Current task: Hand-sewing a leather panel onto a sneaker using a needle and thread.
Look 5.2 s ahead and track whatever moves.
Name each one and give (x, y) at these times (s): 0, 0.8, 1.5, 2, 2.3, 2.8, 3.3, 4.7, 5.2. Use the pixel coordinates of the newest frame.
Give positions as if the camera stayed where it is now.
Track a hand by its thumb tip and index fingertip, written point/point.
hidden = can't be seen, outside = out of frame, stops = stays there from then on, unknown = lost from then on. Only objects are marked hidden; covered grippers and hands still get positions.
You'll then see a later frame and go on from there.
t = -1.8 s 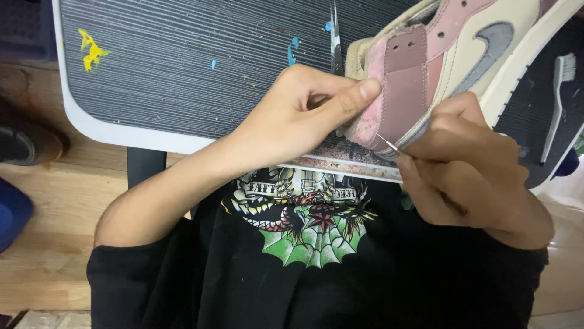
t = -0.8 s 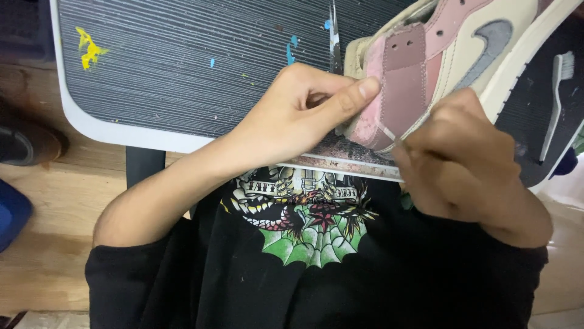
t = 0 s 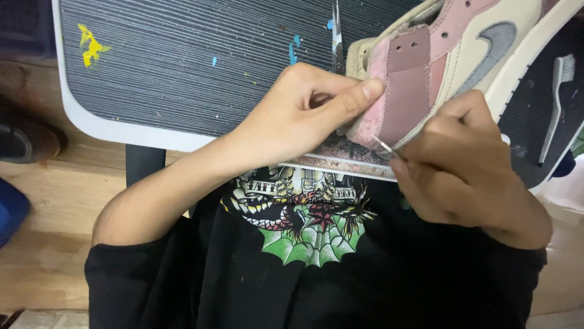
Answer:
thin metal hand tool: (390, 150) (385, 162) (379, 163) (381, 163) (379, 162) (386, 160) (385, 158) (385, 161) (377, 160)
right hand: (398, 149)/(428, 184) (386, 171)/(418, 199) (376, 168)/(422, 205) (380, 169)/(417, 204) (378, 166)/(419, 205) (382, 165)/(412, 194) (385, 169)/(411, 192) (382, 165)/(412, 195) (372, 165)/(407, 197)

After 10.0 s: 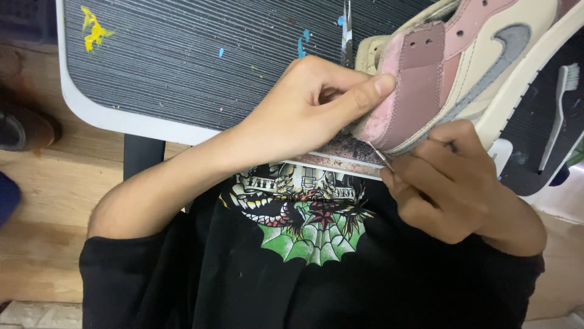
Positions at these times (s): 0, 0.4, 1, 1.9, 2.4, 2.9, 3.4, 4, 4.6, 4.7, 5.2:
thin metal hand tool: (384, 159) (384, 160) (382, 159) (389, 157) (379, 157) (377, 156) (376, 154) (394, 147) (399, 147) (396, 151) (399, 146)
right hand: (382, 164)/(418, 198) (381, 164)/(413, 197) (378, 165)/(416, 200) (382, 161)/(411, 183) (377, 162)/(411, 198) (373, 160)/(405, 195) (371, 154)/(400, 190) (389, 150)/(418, 185) (393, 147)/(406, 166) (387, 150)/(413, 173) (392, 146)/(413, 170)

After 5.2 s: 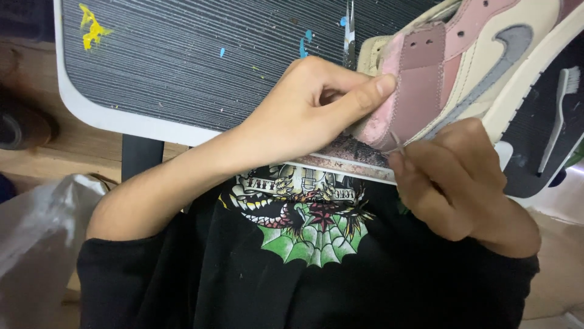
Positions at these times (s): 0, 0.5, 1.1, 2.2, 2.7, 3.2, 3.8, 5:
right hand: (394, 147)/(415, 171) (402, 161)/(408, 170) (402, 145)/(435, 173) (407, 140)/(436, 165) (412, 151)/(452, 182) (420, 149)/(466, 187) (417, 148)/(455, 187) (411, 144)/(447, 179)

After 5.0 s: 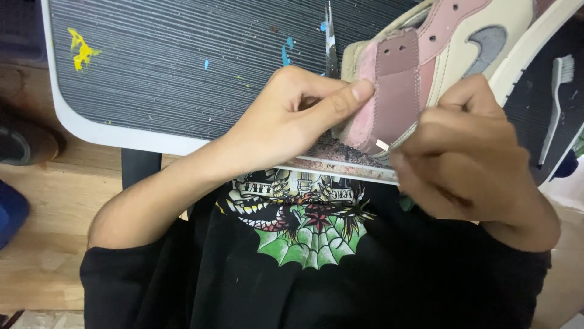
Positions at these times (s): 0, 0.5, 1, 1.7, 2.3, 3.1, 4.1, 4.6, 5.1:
thin metal hand tool: (388, 148) (390, 143) (394, 137) (386, 150) (391, 136) (379, 136) (373, 149) (372, 156) (370, 161)
left hand: (366, 91)/(318, 138) (368, 89)/(320, 137) (367, 91)/(332, 142) (366, 91)/(331, 142) (367, 87)/(311, 128) (355, 71)/(297, 119) stops
right hand: (393, 148)/(430, 181) (396, 143)/(433, 181) (401, 134)/(438, 176) (392, 148)/(426, 185) (393, 139)/(418, 166) (383, 139)/(411, 165) (378, 148)/(418, 183) (378, 149)/(421, 185) (372, 155)/(422, 189)

